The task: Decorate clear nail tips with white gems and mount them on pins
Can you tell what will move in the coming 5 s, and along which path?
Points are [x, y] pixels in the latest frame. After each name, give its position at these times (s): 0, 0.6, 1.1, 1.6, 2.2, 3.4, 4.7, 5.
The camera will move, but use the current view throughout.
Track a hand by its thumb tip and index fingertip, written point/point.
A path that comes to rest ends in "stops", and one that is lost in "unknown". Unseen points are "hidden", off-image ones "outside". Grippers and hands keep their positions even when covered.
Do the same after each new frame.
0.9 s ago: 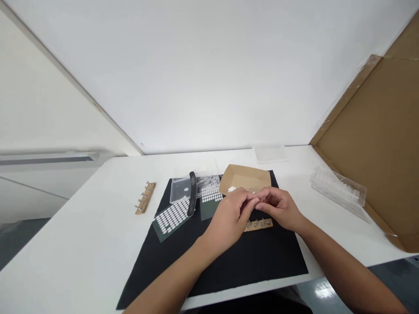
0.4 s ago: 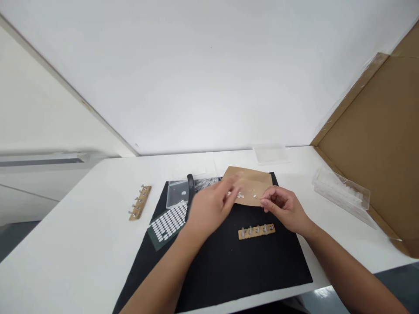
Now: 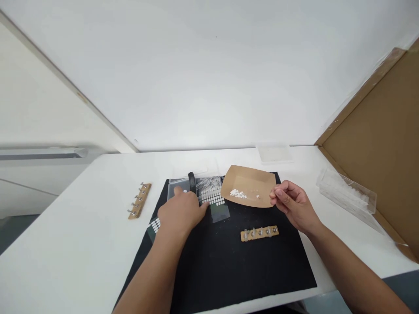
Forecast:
black nail file: [193, 189] [198, 185] [236, 175] [264, 189] [261, 191] [255, 188] stops
clear nail tip: [273, 194] [275, 192] [272, 193] [280, 183] [267, 187] [260, 185] [259, 184] [266, 185]
left hand: [205, 198]/[192, 205] [188, 198]/[192, 199] [225, 187]/[229, 175] [255, 199]/[253, 190] [254, 199]/[254, 193] [251, 196]/[252, 193] stops
right hand: [277, 190]/[278, 196] [277, 192]/[278, 200] [273, 193]/[274, 198] [280, 184]/[278, 187] [269, 187]/[271, 194] [262, 185]/[266, 193] [261, 186]/[266, 195] [268, 186]/[271, 193]

